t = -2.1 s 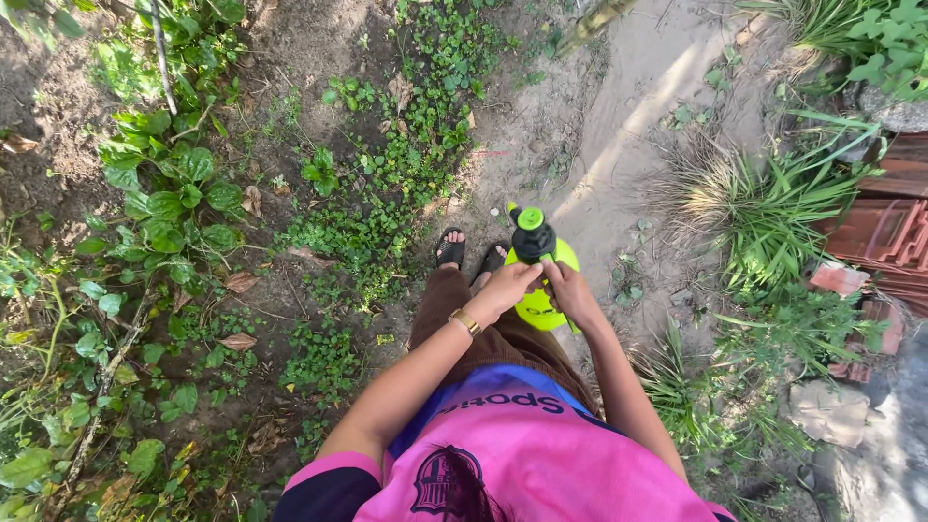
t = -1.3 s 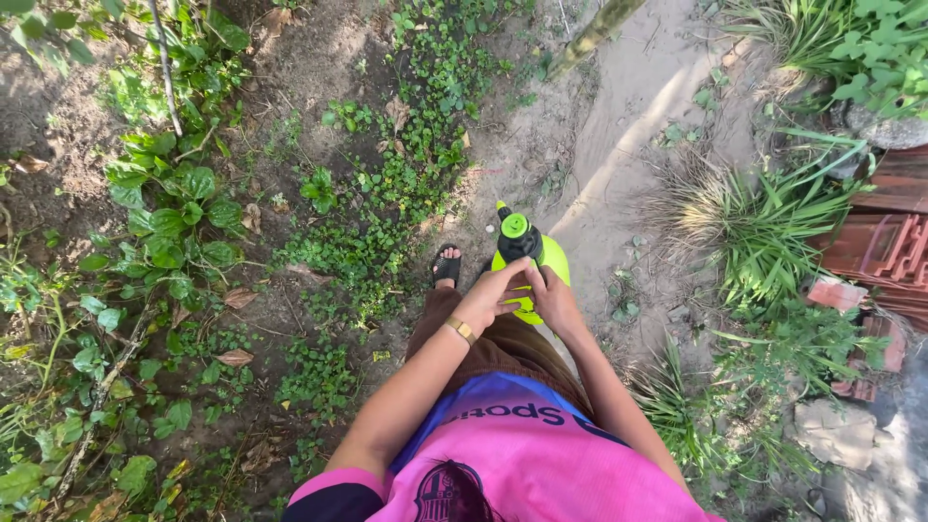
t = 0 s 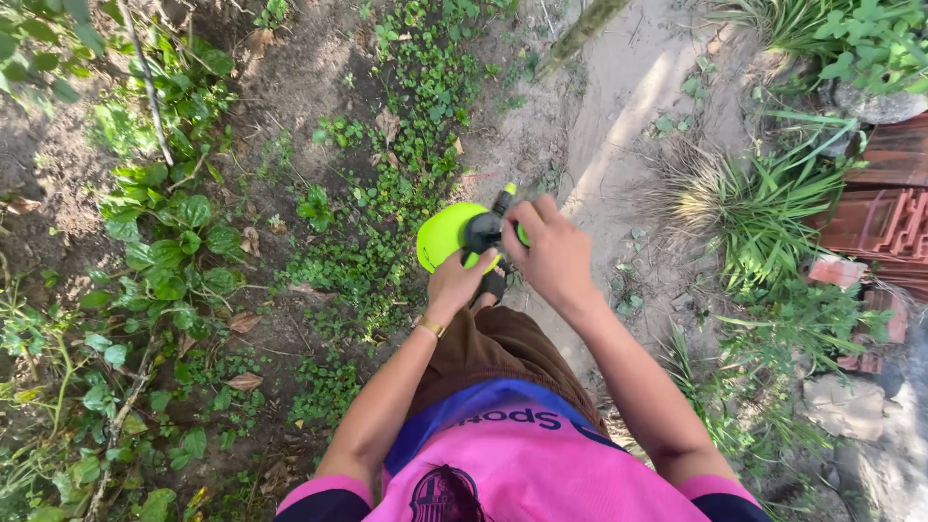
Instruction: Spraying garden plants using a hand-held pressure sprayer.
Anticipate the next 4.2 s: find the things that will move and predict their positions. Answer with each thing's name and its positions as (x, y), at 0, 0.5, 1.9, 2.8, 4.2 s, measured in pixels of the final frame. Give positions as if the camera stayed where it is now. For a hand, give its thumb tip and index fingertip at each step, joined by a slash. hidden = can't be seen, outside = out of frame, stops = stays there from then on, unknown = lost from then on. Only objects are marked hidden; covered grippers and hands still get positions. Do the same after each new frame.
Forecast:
neon green pressure sprayer with black pump head: (467, 236) (444, 243) (540, 128) (538, 148) (561, 138)
left hand: (496, 248)/(474, 256) (478, 255)/(459, 268) (583, 131)/(558, 158) (543, 127)/(555, 146) (583, 119)/(584, 148)
right hand: (507, 221)/(515, 218) (466, 224)/(476, 225) (532, 70)/(543, 71) (561, 144)/(547, 163) (582, 140)/(569, 164)

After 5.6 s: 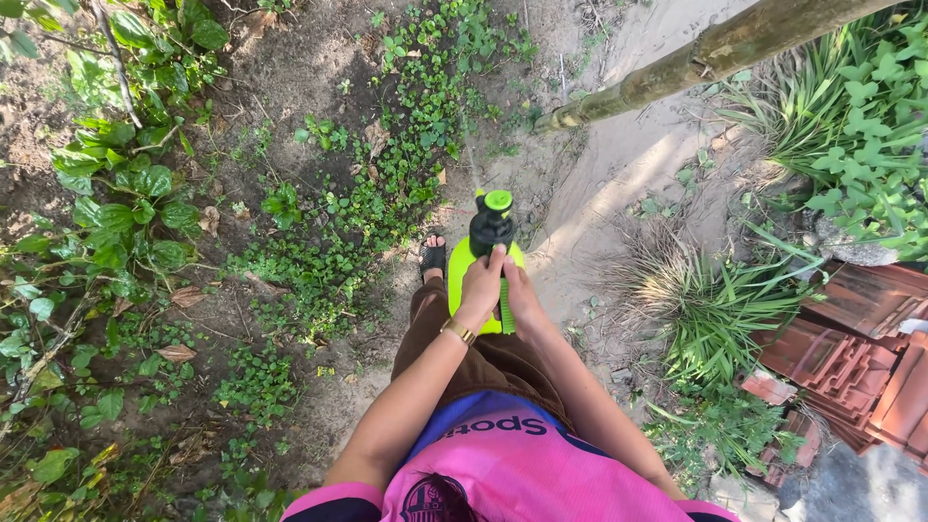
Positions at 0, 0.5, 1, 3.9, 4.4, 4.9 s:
neon green pressure sprayer with black pump head: (489, 260) (509, 240) (499, 258) (517, 219) (484, 275) (511, 226)
left hand: (503, 247)/(507, 270) (529, 234)/(525, 258) (523, 245)/(519, 270) (541, 218)/(534, 242) (503, 257)/(506, 280) (538, 225)/(530, 247)

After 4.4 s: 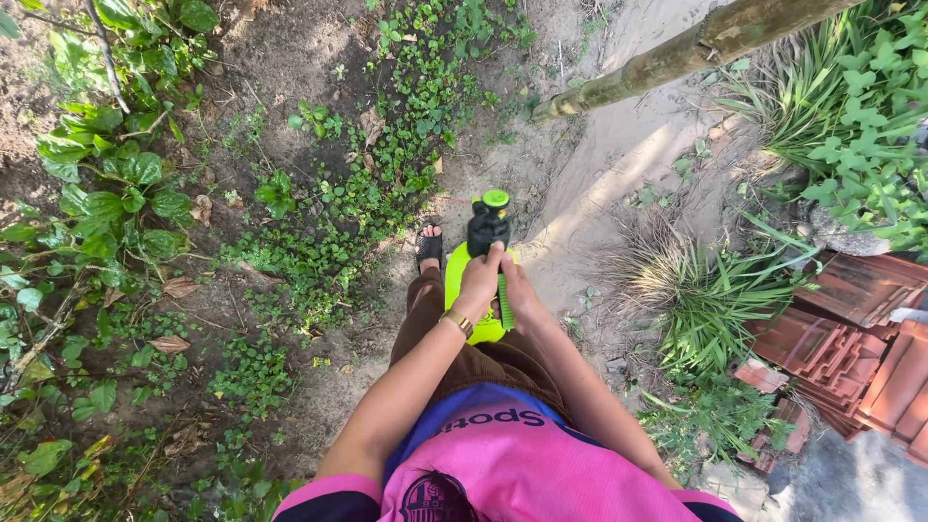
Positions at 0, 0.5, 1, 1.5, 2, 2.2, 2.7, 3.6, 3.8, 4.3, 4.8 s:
neon green pressure sprayer with black pump head: (483, 262) (511, 212) (485, 258) (504, 219) (479, 260) (487, 268) (507, 257) (522, 281) (540, 278) (535, 287) (551, 283)
left hand: (502, 243)/(505, 268) (538, 211)/(530, 234) (509, 239)/(509, 262) (532, 215)/(526, 237) (485, 237)/(496, 254) (494, 243)/(504, 264) (510, 239)/(523, 254) (521, 260)/(536, 273) (541, 259)/(553, 274) (534, 265)/(549, 280) (554, 261)/(568, 280)

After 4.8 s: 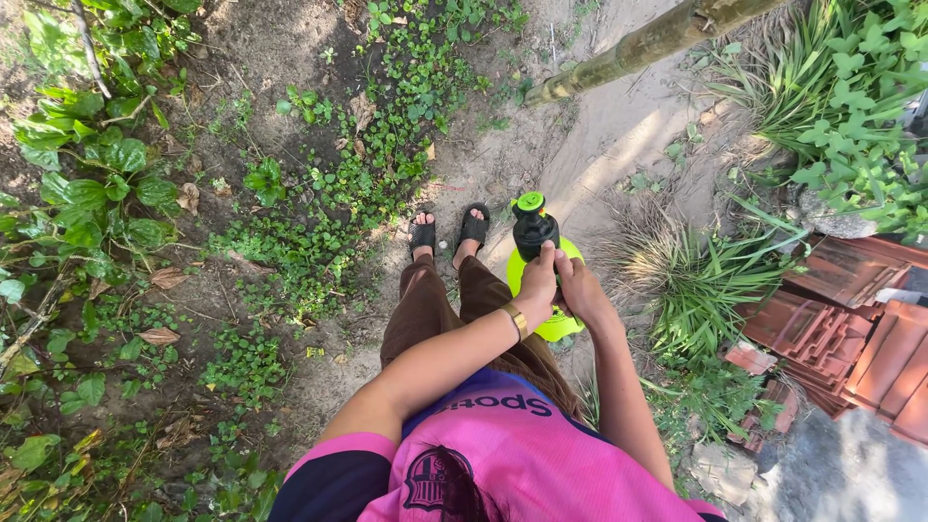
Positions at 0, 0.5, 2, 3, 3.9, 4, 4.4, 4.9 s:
neon green pressure sprayer with black pump head: (542, 262) (522, 245) (436, 224) (483, 232) (522, 243) (527, 236) (536, 251) (522, 258)
left hand: (546, 240)/(559, 259) (552, 244)/(550, 262) (470, 237)/(445, 237) (498, 222)/(499, 241) (538, 226)/(539, 248) (547, 223)/(547, 246) (552, 229)/(554, 252) (528, 237)/(535, 257)
right hand: (559, 251)/(561, 274) (556, 255)/(553, 264) (451, 190)/(463, 184) (500, 224)/(492, 245) (540, 234)/(535, 261) (547, 229)/(540, 256) (548, 233)/(548, 262) (533, 245)/(538, 274)

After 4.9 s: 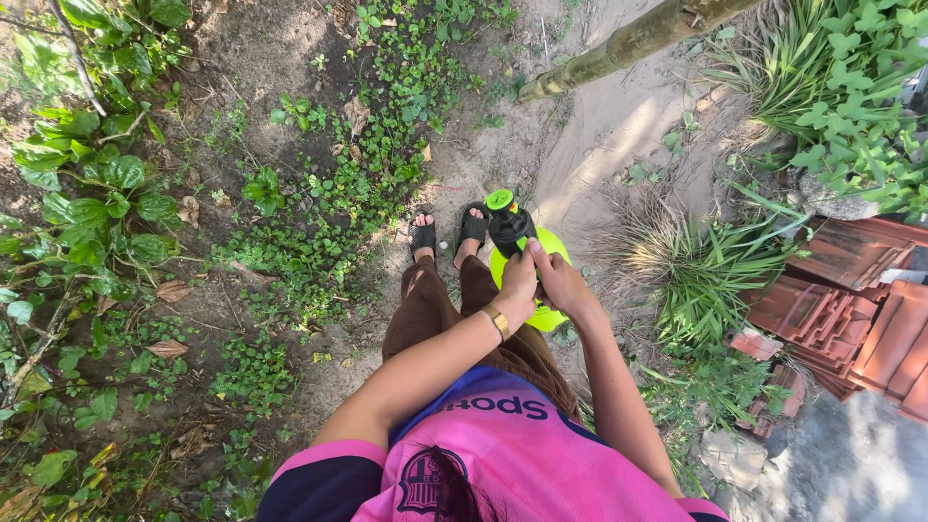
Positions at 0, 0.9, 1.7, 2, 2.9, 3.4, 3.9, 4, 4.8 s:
neon green pressure sprayer with black pump head: (522, 258) (527, 238) (531, 235) (538, 242) (525, 238) (528, 223) (523, 229) (522, 231) (522, 254)
left hand: (527, 237)/(535, 256) (546, 220)/(549, 242) (551, 218)/(553, 242) (557, 223)/(559, 247) (542, 221)/(545, 244) (558, 222)/(553, 242) (555, 224)/(550, 247) (553, 227)/(548, 251) (531, 231)/(542, 250)
right hand: (533, 246)/(539, 273) (545, 226)/(540, 255) (549, 224)/(544, 254) (554, 228)/(553, 259) (543, 231)/(540, 260) (561, 225)/(544, 248) (559, 227)/(535, 248) (558, 229)/(533, 251) (532, 240)/(539, 267)

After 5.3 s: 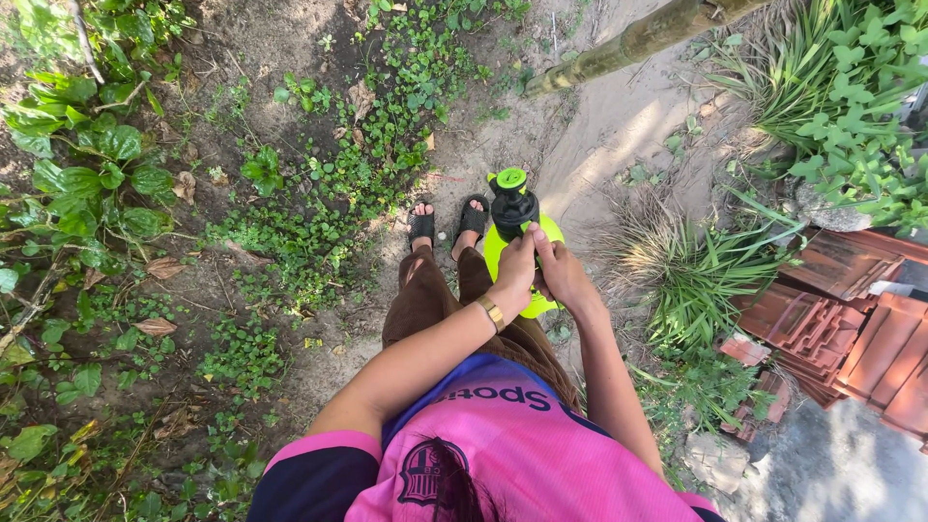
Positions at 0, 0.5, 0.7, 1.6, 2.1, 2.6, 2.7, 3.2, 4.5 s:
neon green pressure sprayer with black pump head: (521, 242) (548, 236) (552, 243) (526, 255) (534, 259) (542, 249) (541, 241) (515, 212) (581, 234)
left hand: (531, 224)/(540, 244) (570, 219)/(572, 246) (574, 224)/(575, 250) (527, 235)/(536, 248) (536, 238)/(545, 250) (560, 230)/(564, 255) (564, 230)/(564, 255) (541, 215)/(540, 233) (556, 237)/(545, 230)
right hand: (536, 232)/(538, 261) (572, 229)/(561, 260) (581, 235)/(563, 266) (545, 242)/(548, 268) (552, 246)/(553, 273) (568, 241)/(559, 271) (572, 239)/(560, 265) (549, 217)/(534, 229) (602, 251)/(581, 270)

